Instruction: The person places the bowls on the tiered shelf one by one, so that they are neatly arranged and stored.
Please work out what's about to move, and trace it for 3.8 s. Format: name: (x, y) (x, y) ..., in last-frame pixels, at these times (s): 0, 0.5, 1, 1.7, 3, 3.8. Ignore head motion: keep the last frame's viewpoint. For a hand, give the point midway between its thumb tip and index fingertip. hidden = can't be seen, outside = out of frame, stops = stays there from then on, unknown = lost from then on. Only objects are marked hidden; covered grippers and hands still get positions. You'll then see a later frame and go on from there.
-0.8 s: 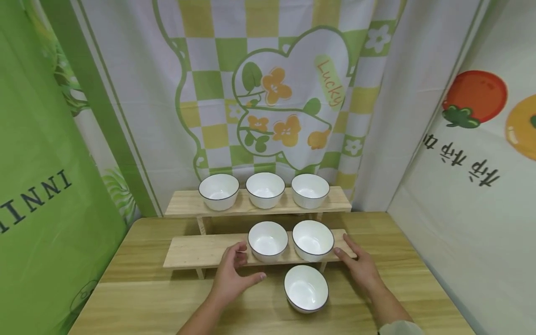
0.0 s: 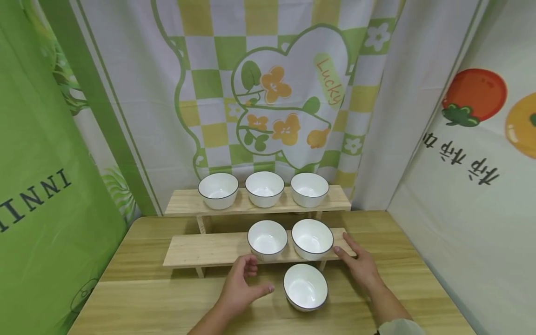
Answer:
white bowl with dark rim: (306, 288) (306, 288) (306, 288) (305, 287) (306, 287) (294, 289)
left hand: (270, 270) (278, 278) (289, 281) (300, 283) (306, 285) (293, 286)

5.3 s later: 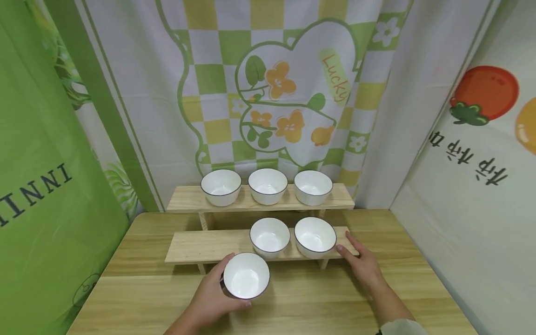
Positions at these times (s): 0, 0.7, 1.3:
white bowl with dark rim: (246, 276) (231, 260) (221, 244)
left hand: (247, 276) (232, 258) (222, 244)

